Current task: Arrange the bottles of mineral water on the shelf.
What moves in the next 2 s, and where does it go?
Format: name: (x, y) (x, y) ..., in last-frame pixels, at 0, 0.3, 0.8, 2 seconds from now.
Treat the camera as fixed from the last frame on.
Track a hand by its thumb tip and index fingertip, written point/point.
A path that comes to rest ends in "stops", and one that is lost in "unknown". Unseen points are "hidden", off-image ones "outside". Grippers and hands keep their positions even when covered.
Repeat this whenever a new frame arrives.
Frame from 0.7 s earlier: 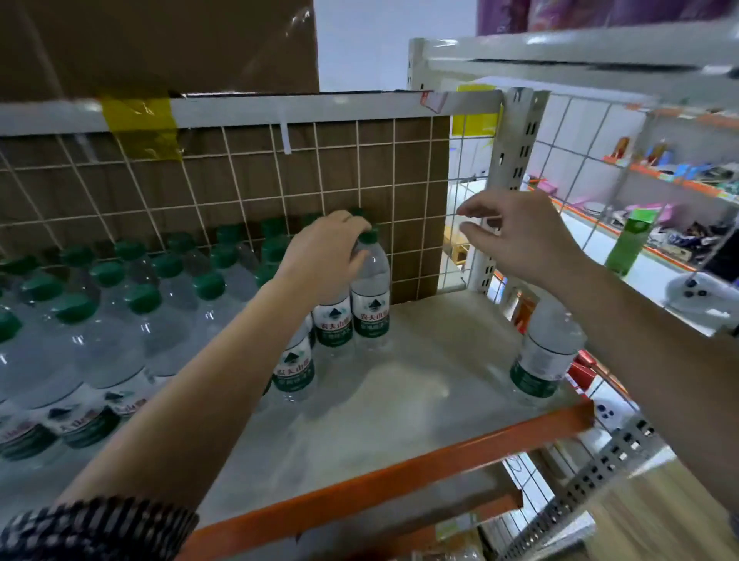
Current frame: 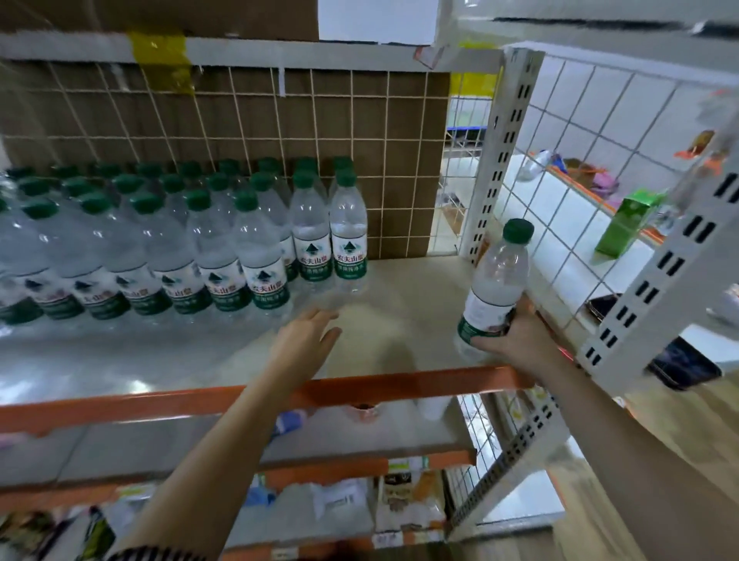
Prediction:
clear water bottle with green cap: (494, 291) (406, 278) (313, 256) (306, 256)
left hand: (338, 327)/(335, 315) (293, 334)/(290, 322) (258, 343)/(261, 331) (257, 341)/(258, 334)
right hand: (469, 347)/(483, 305) (385, 333)/(405, 288) (297, 305)/(321, 264) (315, 314)/(324, 291)

